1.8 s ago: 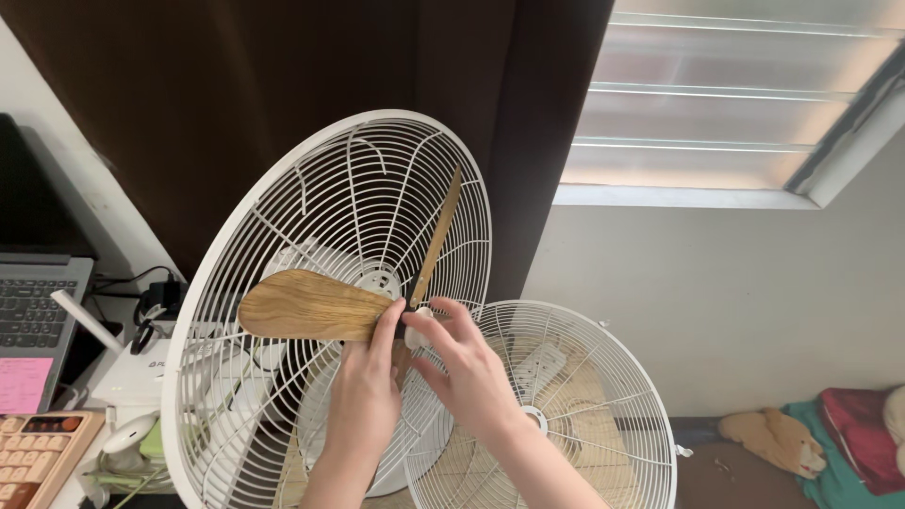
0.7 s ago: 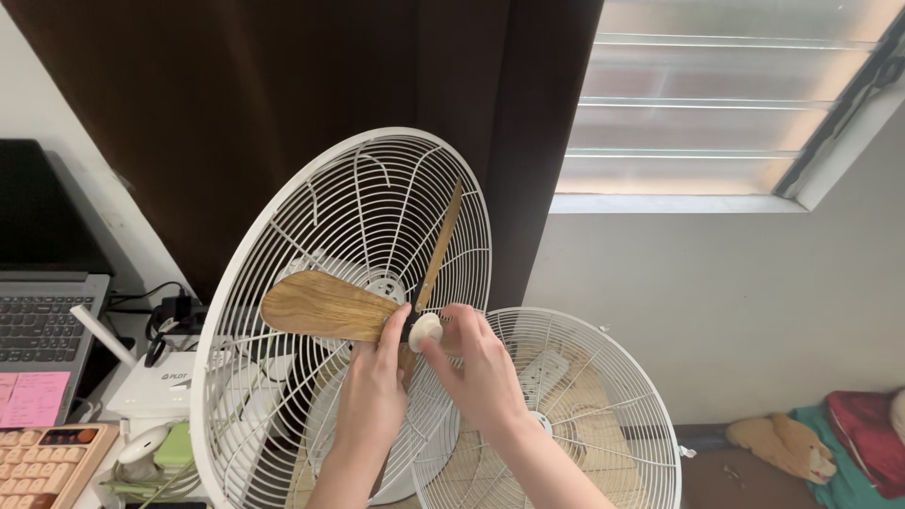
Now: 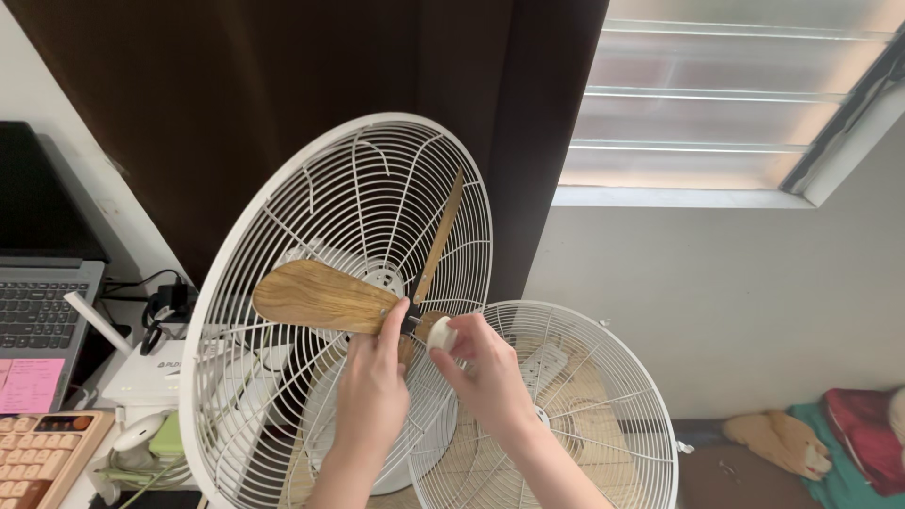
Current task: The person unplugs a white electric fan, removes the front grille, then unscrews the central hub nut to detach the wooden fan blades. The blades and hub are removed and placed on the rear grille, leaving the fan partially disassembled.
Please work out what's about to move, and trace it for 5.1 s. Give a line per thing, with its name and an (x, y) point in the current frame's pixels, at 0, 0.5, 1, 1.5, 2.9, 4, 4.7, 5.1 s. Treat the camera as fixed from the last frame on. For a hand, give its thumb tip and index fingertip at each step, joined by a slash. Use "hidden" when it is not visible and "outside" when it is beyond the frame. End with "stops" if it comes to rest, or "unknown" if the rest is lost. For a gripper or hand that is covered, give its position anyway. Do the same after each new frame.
white hub nut cap: (441, 335) (493, 373) (516, 424) (525, 421) (523, 433) hidden hidden (527, 450)
left hand: (397, 365)/(401, 300) (402, 364)/(403, 307) (411, 368)/(405, 313) (428, 365)/(390, 317) (438, 403)/(434, 355) (404, 347)/(379, 326) (419, 334)/(404, 331) (413, 341)/(406, 331)
right hand: (433, 351)/(452, 329) (487, 385)/(503, 370) (508, 439)/(519, 411) (515, 433)/(534, 409) (527, 438)/(544, 409) (439, 315)/(439, 313) (429, 326)/(428, 310) (434, 322)/(426, 321)

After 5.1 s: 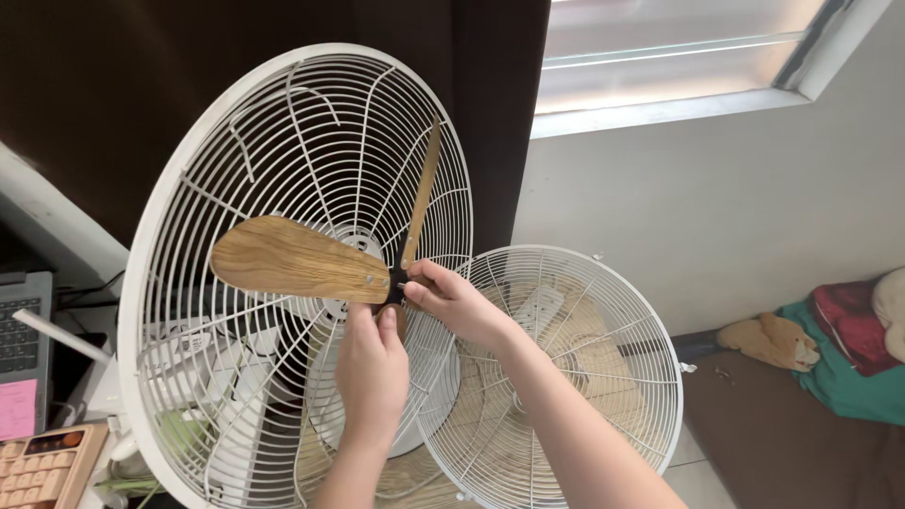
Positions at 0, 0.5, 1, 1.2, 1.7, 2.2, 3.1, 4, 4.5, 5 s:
wooden fan blade assembly: (397, 286) (403, 286) (404, 289) (404, 290) (416, 293) (473, 325) (522, 327) (545, 356) (549, 364) (555, 370)
left hand: (388, 309)/(380, 299) (394, 311)/(383, 297) (394, 315)/(387, 304) (393, 316)/(386, 305) (406, 317)/(396, 308) (466, 348)/(456, 336) (508, 346)/(507, 332) (531, 382)/(540, 359) (532, 390)/(538, 354) (545, 386)/(564, 364)
right hand: (409, 286)/(402, 286) (412, 285)/(410, 290) (418, 296)/(413, 290) (417, 297)/(412, 288) (428, 297)/(422, 289) (485, 330)/(476, 317) (528, 334)/(521, 321) (698, 313)/(642, 315) (626, 303)/(620, 302) (636, 309)/(635, 306)

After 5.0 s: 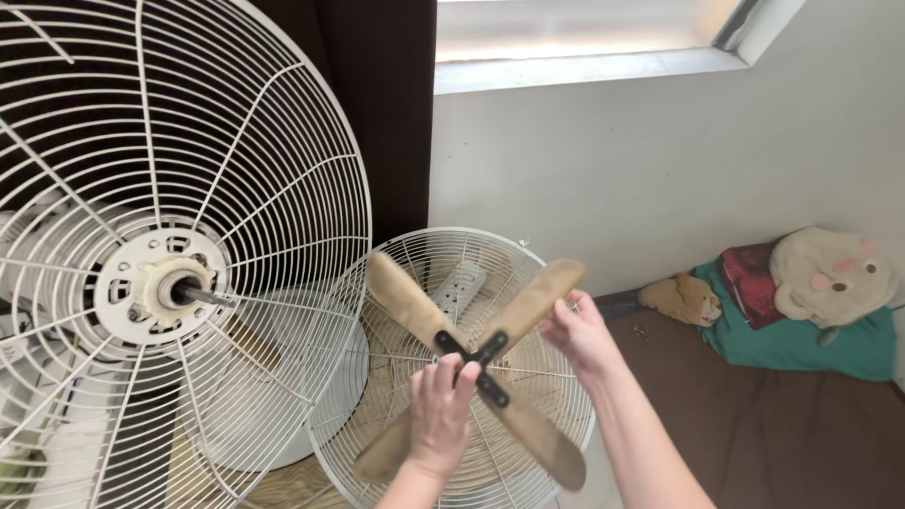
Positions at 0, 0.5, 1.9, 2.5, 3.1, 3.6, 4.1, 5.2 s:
wooden fan blade assembly: (471, 366) (461, 361) (464, 386) stops
cream plastic grille lock ring: (174, 290) (174, 290) (174, 290) (174, 290) (174, 290) (163, 307) stops
left hand: (455, 389)/(473, 367) (438, 385)/(459, 355) (429, 414)/(430, 380) (109, 505)/(122, 465) outside outside outside outside
right hand: (557, 299)/(556, 295) (542, 311)/(541, 310) (491, 313)/(510, 291) (285, 318)/(320, 235) (114, 405)/(138, 277) (105, 369)/(111, 283) (108, 356)/(105, 288) (129, 346)/(97, 312)

